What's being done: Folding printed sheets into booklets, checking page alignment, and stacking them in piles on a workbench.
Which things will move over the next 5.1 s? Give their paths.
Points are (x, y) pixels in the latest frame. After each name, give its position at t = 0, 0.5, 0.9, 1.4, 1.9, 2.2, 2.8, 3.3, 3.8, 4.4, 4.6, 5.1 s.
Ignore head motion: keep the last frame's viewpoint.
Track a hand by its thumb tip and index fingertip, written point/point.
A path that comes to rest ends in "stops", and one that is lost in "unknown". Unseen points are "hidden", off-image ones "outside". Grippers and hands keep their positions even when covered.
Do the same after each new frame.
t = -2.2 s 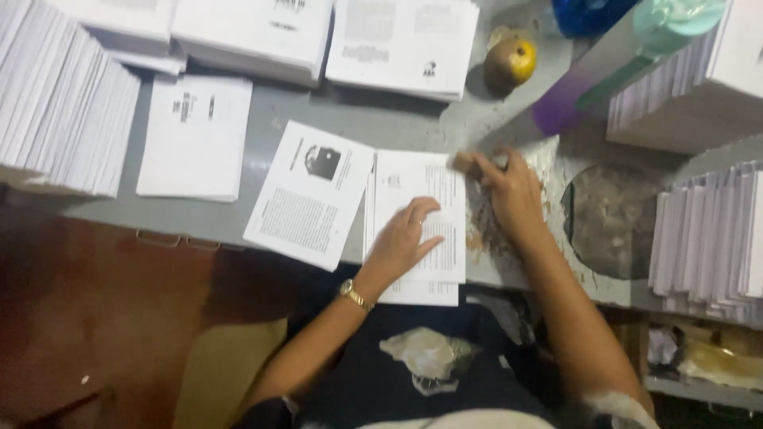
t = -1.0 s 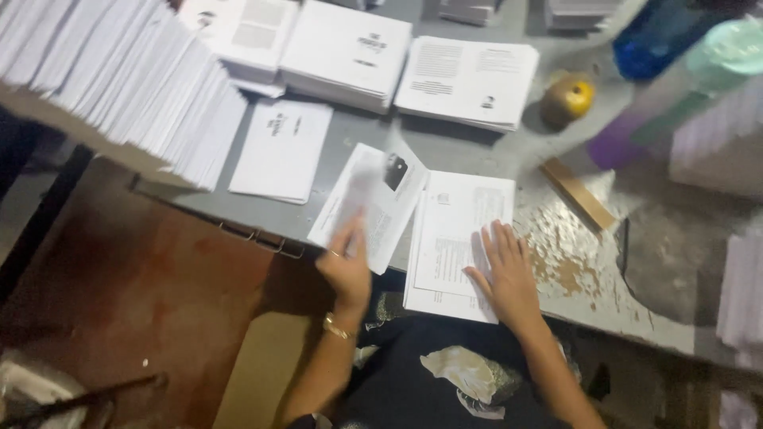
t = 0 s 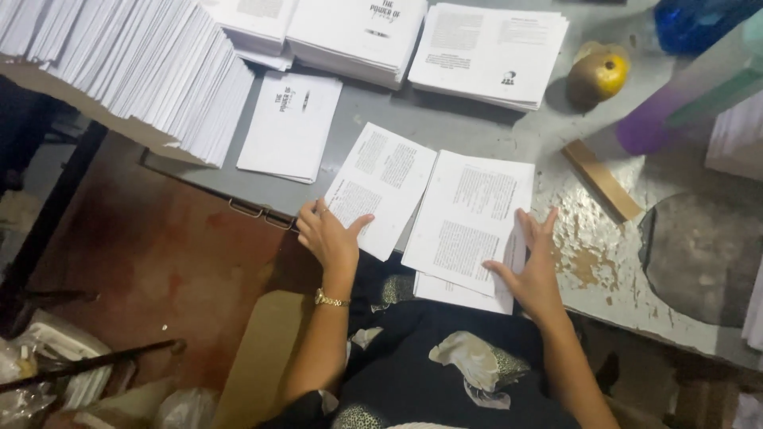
booklet of gathered printed sheets: (471, 236) (471, 236) (471, 236) (471, 236) (471, 236) (463, 228) (466, 228) (452, 249) (470, 248) (477, 247) (475, 246) (484, 246)
folded sheet with umbrella picture: (379, 189) (453, 210) (464, 216) (468, 218) (468, 218) hidden hidden hidden hidden hidden hidden (482, 238)
folded title sheet: hidden (374, 188) (374, 188) (374, 190) (366, 185) (452, 215) (457, 218) (448, 242) (465, 241) (470, 241) (465, 244) (714, 262)
left hand: (370, 219)/(320, 201) (443, 251)/(453, 240) (473, 272)/(494, 252) (397, 223)/(372, 205) (350, 225)/(331, 224) (471, 272)/(484, 260) (474, 281)/(488, 267) (385, 249)/(389, 281) (446, 274)/(448, 274) (455, 273)/(459, 284) (452, 270)/(455, 286) (444, 271)/(454, 283)
right hand: (484, 265)/(529, 209) (484, 265)/(536, 209) (492, 261)/(562, 207) (479, 262)/(493, 227) (480, 265)/(498, 227) (488, 265)/(525, 211) (500, 257)/(561, 208) (465, 278)/(508, 222) (481, 268)/(508, 245) (491, 258)/(519, 237) (498, 252)/(520, 240) (661, 302)/(640, 244)

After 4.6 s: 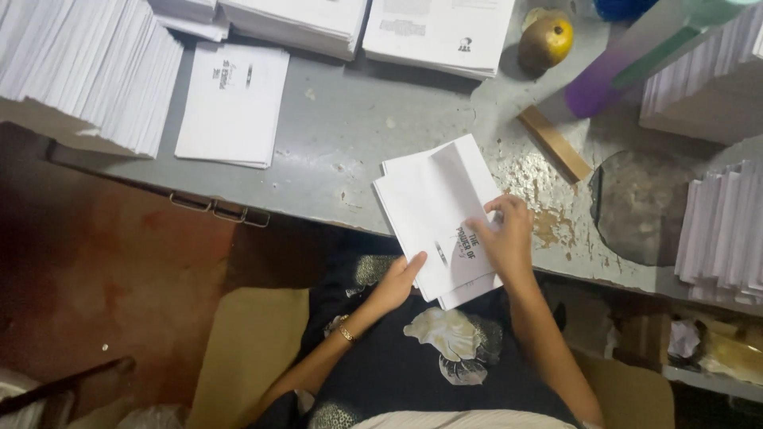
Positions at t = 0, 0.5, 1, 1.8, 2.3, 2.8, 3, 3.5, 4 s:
folded title sheet: (435, 219) (674, 214) (422, 232) (417, 234) (424, 232) (439, 220) (567, 181) (425, 236) (437, 224)
left hand: (424, 246)/(428, 262) (416, 248)/(426, 259) (410, 251)/(419, 251) (376, 245)/(386, 248) (411, 243)/(421, 250) stops
right hand: (467, 224)/(486, 210) (627, 256)/(605, 204) (460, 228)/(474, 223) (455, 229)/(467, 221) (460, 227)/(472, 220) (478, 223)/(490, 208) (590, 203)/(607, 183) (467, 228)/(477, 218) (480, 223)/(493, 208)

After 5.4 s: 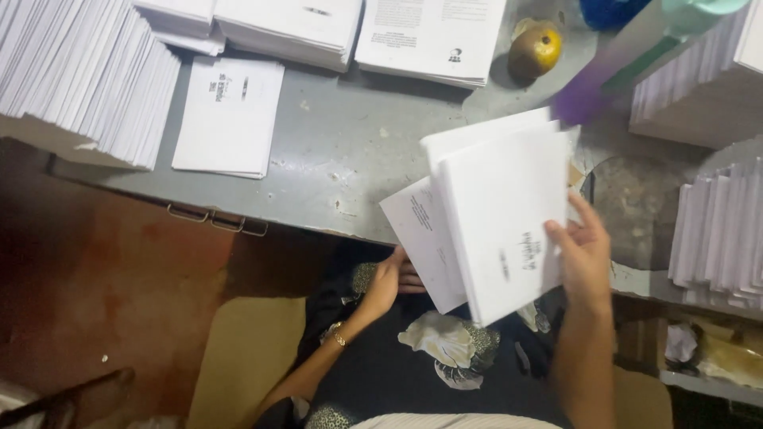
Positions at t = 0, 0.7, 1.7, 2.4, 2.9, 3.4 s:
booklet of gathered printed sheets: (497, 217) (502, 221) (472, 217) (529, 253) (723, 321) outside
folded title sheet: (503, 224) (496, 229) (470, 226) (529, 253) (723, 321) outside
left hand: (402, 250)/(421, 258) (435, 239)/(435, 227) (437, 222)/(435, 214) (462, 242)/(457, 204) (617, 269)/(635, 250) outside
right hand: (541, 223)/(560, 190) (524, 239)/(541, 211) (513, 240)/(507, 228) (592, 261)/(576, 255) outside outside

